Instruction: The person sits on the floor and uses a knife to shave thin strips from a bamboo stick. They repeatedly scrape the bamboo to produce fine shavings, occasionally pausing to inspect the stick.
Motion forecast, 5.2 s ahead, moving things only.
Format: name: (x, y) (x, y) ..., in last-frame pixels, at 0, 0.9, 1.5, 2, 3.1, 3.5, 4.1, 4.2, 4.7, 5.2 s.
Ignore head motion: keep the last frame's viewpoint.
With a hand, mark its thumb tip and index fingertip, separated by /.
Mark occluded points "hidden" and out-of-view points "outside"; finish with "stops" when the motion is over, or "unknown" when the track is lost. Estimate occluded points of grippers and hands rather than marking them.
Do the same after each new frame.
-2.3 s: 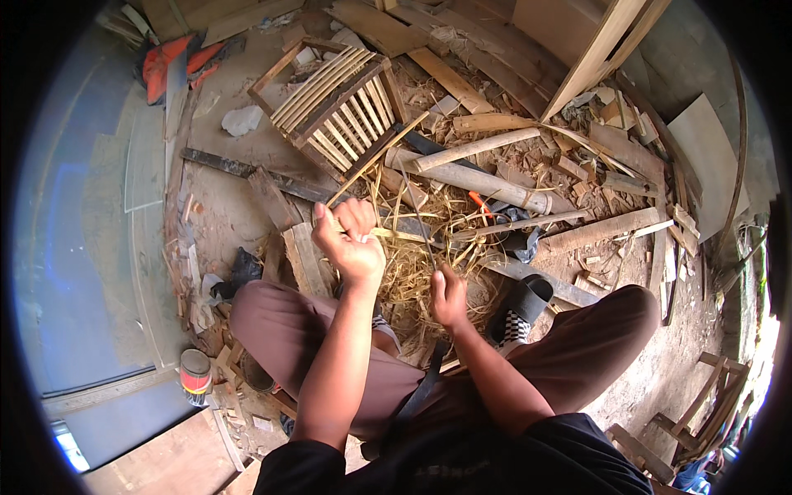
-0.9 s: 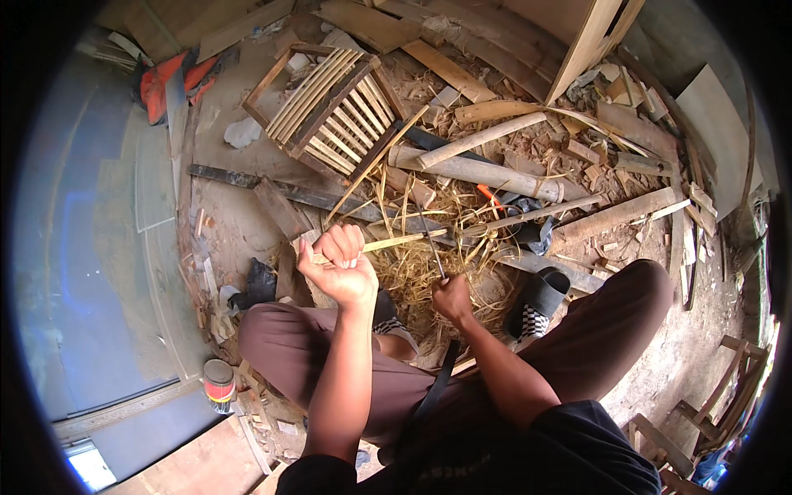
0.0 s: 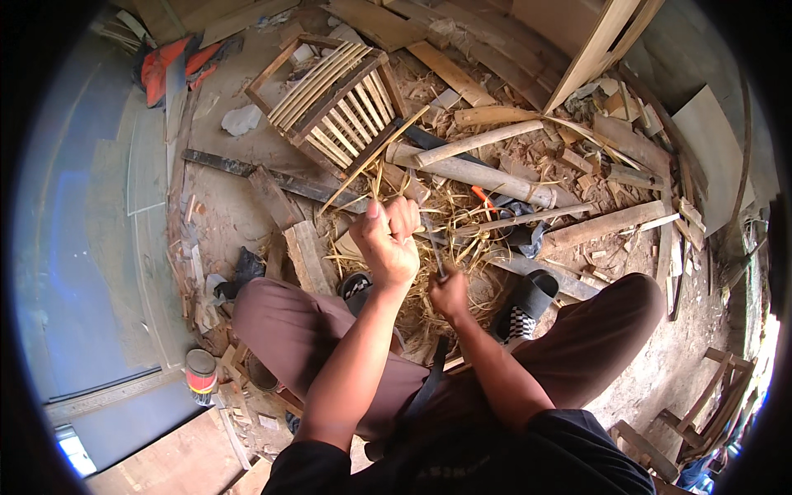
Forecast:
thin bamboo stick: (418, 231) (406, 230) (412, 232) (410, 235) (379, 239) (377, 244) (371, 245) (375, 251) stops
long-bladed knife: (433, 245) (410, 219) (414, 223) (418, 226) (432, 255) (392, 238) (389, 241) (353, 233) (349, 235) (362, 236)
left hand: (358, 206)/(385, 244) (344, 207)/(370, 244) (357, 214)/(382, 250) (353, 210)/(374, 246) (289, 200)/(313, 251) (286, 218)/(311, 268) (278, 226)/(302, 274) (289, 231)/(313, 281) stops
right hand: (433, 275)/(433, 279) (419, 279)/(419, 276) (422, 278)/(425, 280) (426, 284)/(426, 286) (428, 269)/(426, 287) (407, 274)/(404, 287) (405, 278)/(407, 294) (392, 284)/(400, 295) (388, 284)/(393, 292) (395, 279)/(402, 285)

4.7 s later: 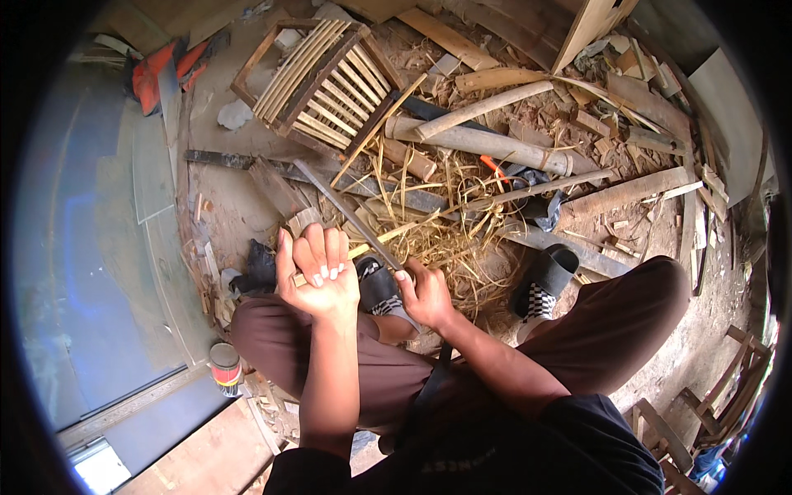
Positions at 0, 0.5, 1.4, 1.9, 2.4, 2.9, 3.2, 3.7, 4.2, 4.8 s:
thin bamboo stick: (369, 245) (374, 241) (371, 223) (378, 215) (391, 203) (391, 201) (390, 200) (390, 202) (372, 210) (356, 221)
long-bladed knife: (353, 219) (369, 217) (433, 237) (423, 218) (400, 218) (438, 240) (423, 238) (442, 248) (433, 236) (357, 201)
left hand: (280, 236)/(309, 286) (275, 235)/(306, 287) (247, 230)/(278, 280) (239, 248)/(293, 283) (294, 239)/(312, 279) (301, 233)/(313, 276) (296, 232)/(312, 275) (297, 231)/(318, 276) (245, 232)/(302, 263) (251, 230)/(294, 264)
right hand: (397, 269)/(404, 275) (407, 262)/(415, 265) (432, 251)/(433, 264) (432, 250)/(433, 266) (424, 249)/(425, 265) (442, 255)/(436, 275) (431, 258)/(432, 273) (444, 267)/(446, 280) (439, 255)/(440, 273) (388, 251)/(398, 267)

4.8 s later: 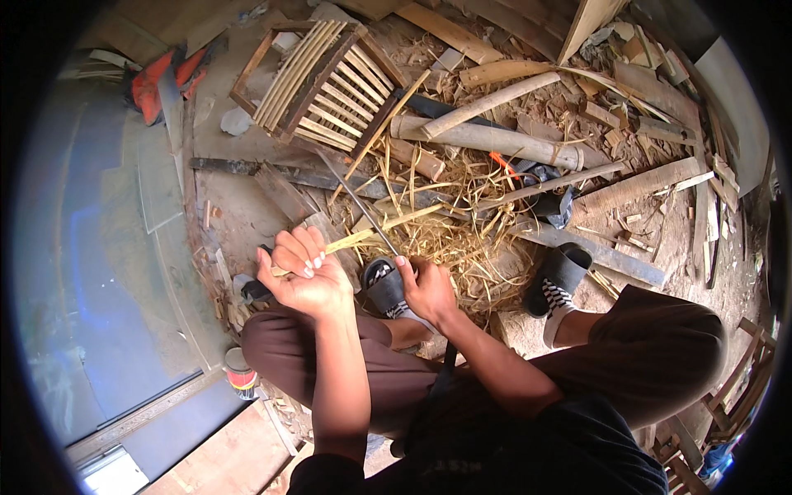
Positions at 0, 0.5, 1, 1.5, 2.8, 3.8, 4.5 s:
thin bamboo stick: (361, 235) (363, 249) (376, 243) (382, 238) (374, 228) (381, 242) (391, 230)
long-bladed knife: (363, 208) (350, 206) (368, 196) (395, 222) (452, 244) (364, 217) (385, 206)
left hand: (255, 251)/(300, 282) (288, 262)/(325, 292) (310, 250)/(345, 284) (309, 250)/(346, 282) (288, 239)/(324, 272) (283, 243)/(321, 286) (307, 227)/(334, 274)
right hand: (397, 258)/(408, 272) (394, 263)/(406, 280) (406, 259)/(411, 267) (416, 253)/(420, 264) (452, 259)/(453, 272) (393, 269)/(399, 284) (414, 268)/(419, 282)

